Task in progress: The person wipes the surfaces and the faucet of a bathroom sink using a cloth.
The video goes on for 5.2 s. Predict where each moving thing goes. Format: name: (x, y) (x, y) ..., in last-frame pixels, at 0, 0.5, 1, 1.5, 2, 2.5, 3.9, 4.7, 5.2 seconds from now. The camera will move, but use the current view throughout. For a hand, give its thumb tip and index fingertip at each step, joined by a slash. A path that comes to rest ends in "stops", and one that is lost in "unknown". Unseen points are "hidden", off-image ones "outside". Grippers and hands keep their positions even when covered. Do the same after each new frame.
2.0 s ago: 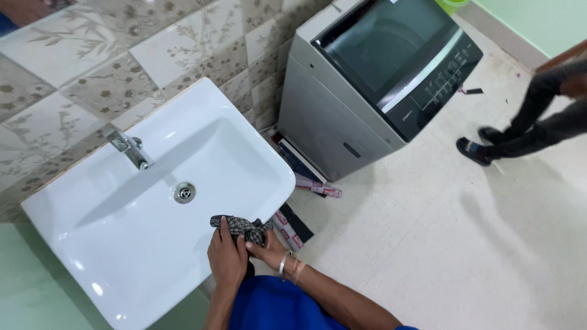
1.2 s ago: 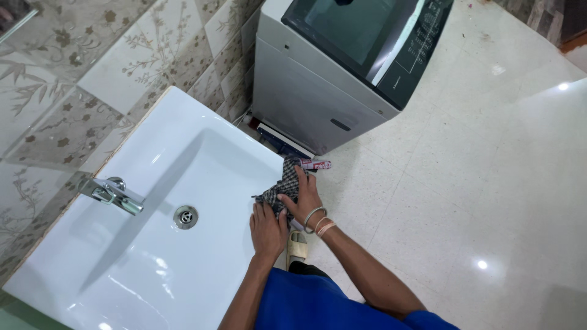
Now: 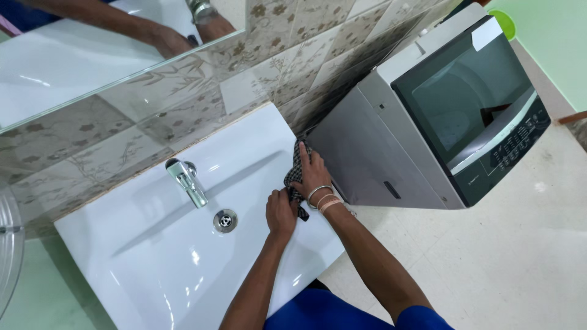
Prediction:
black and white checkered cloth: (296, 174) (249, 162) (253, 150) (280, 183) (222, 248) (167, 162) (179, 179) (155, 182) (169, 197)
left hand: (295, 203)/(288, 189) (267, 183)/(259, 178) (273, 177)/(263, 171) (288, 213)/(283, 212) (200, 265)/(197, 259) (160, 173)/(145, 153) (150, 182)/(147, 162) (162, 209)/(148, 194) (175, 211)/(157, 200)
right hand: (294, 187)/(305, 143) (255, 176)/(232, 149) (252, 164)/(240, 134) (282, 190)/(273, 169) (227, 230)/(224, 214) (178, 162)/(180, 146) (193, 181)/(198, 180) (169, 186)/(156, 182) (188, 198)/(179, 177)

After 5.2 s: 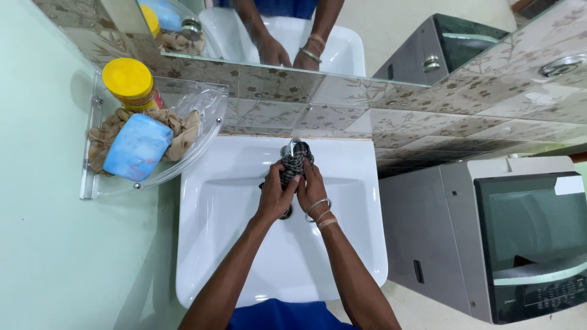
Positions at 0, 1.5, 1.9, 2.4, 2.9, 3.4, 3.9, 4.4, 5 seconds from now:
black and white checkered cloth: (293, 167) (287, 256) (267, 257) (283, 235) (286, 227) (329, 254) (315, 227) (288, 252) (299, 257)
left hand: (294, 179)/(286, 164) (280, 282)/(283, 269) (266, 277)/(265, 255) (293, 255)/(282, 237) (297, 247)/(287, 230) (335, 267)/(330, 266) (322, 243)/(316, 230) (284, 263)/(283, 249) (296, 270)/(295, 254)
right hand: (301, 176)/(305, 158) (283, 278)/(283, 257) (285, 263)/(280, 247) (297, 252)/(289, 231) (303, 240)/(289, 222) (344, 259)/(339, 251) (322, 226)/(316, 217) (310, 264)/(298, 252) (320, 261)/(313, 253)

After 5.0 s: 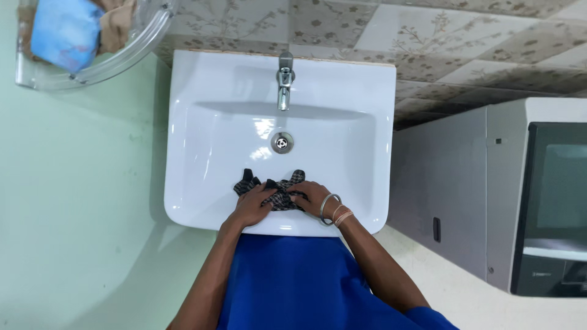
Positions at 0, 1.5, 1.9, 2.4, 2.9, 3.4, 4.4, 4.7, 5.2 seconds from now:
black and white checkered cloth: (275, 192) (260, 194) (218, 181) (183, 124) (175, 122) (229, 134) (313, 158) (265, 172) (336, 172)
left hand: (271, 206)/(275, 191) (265, 210)/(258, 195) (222, 206)/(211, 185) (214, 164)/(192, 137) (205, 161)/(185, 134) (241, 169)/(227, 142) (310, 196)/(307, 170) (262, 201)/(254, 181) (335, 210)/(330, 185)
right hand: (293, 199)/(290, 191) (276, 210)/(272, 194) (232, 206)/(223, 180) (197, 142)/(181, 118) (191, 141)/(172, 109) (240, 153)/(223, 122) (316, 167)/(310, 141) (273, 179)/(266, 151) (343, 177)/(338, 153)

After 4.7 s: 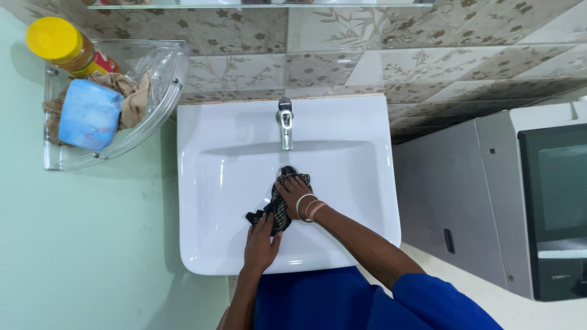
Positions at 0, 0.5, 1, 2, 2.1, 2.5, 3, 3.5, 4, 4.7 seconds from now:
black and white checkered cloth: (279, 204) (347, 193) (327, 233) (291, 243) (278, 252) (244, 225) (335, 230) (230, 242) (198, 242) (211, 184)
left hand: (281, 233)/(270, 214) (353, 230)/(343, 206) (317, 241)/(314, 234) (286, 257)/(279, 252) (271, 269)/(266, 257) (247, 241)/(234, 226) (337, 249)/(327, 227) (243, 263)/(219, 244) (203, 261)/(182, 246) (213, 207)/(202, 186)
right hand: (287, 208)/(276, 183) (355, 196)/(346, 175) (337, 240)/(335, 220) (299, 253)/(291, 231) (286, 263)/(278, 240) (253, 240)/(245, 217) (343, 246)/(337, 222) (246, 256)/(229, 226) (214, 256)/(200, 228) (219, 208)/(209, 171)

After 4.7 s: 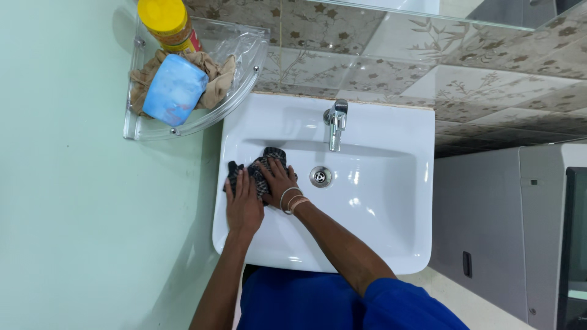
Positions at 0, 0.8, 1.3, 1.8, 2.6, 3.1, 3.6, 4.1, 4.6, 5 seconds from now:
black and white checkered cloth: (259, 175) (317, 236) (415, 263) (420, 251) (421, 179) (379, 130) (414, 136) (421, 194) (407, 210) (358, 100)
left hand: (258, 198)/(251, 176) (311, 240)/(308, 233) (406, 281)/(407, 256) (413, 265)/(417, 240) (410, 188)/(413, 172) (368, 158)/(371, 135) (398, 159)/(402, 128) (404, 209)/(413, 191) (403, 222)/(395, 202) (332, 100)/(329, 80)
right hand: (262, 200)/(258, 162) (322, 250)/(320, 236) (414, 284)/(416, 258) (415, 266)/(432, 235) (421, 189)/(449, 160) (365, 145)/(381, 115) (406, 150)/(422, 121) (427, 212)/(441, 181) (421, 204)/(426, 178) (372, 123)/(406, 85)

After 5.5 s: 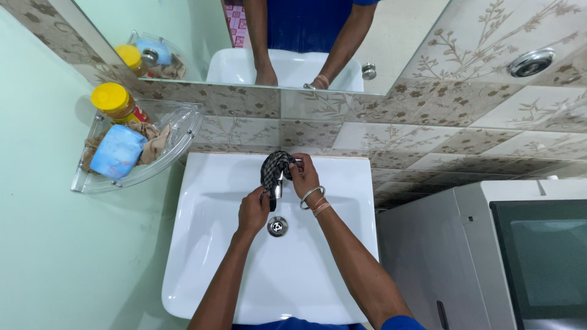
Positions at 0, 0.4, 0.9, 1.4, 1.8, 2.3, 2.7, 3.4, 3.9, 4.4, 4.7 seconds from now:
black and white checkered cloth: (275, 171) (283, 174) (273, 172) (286, 176) (276, 170) (282, 175) (279, 168) (273, 185) (278, 177) (273, 169) (265, 163)
left hand: (266, 194)/(268, 193) (262, 166)/(265, 153) (263, 204)/(265, 194) (267, 172)/(269, 159) (269, 202)/(270, 197) (265, 176)/(267, 165) (267, 195)/(267, 187) (256, 205)/(256, 196) (255, 176)/(253, 164) (252, 172)/(252, 160) (230, 160)/(230, 152)
right hand: (292, 166)/(294, 159) (296, 197)/(299, 187) (291, 164)/(291, 156) (303, 200)/(305, 190) (293, 161)/(292, 152) (296, 195)/(297, 187) (297, 169)/(295, 160) (289, 205)/(286, 204) (300, 176)/(294, 165) (296, 172)/(287, 154) (295, 171)/(290, 151)

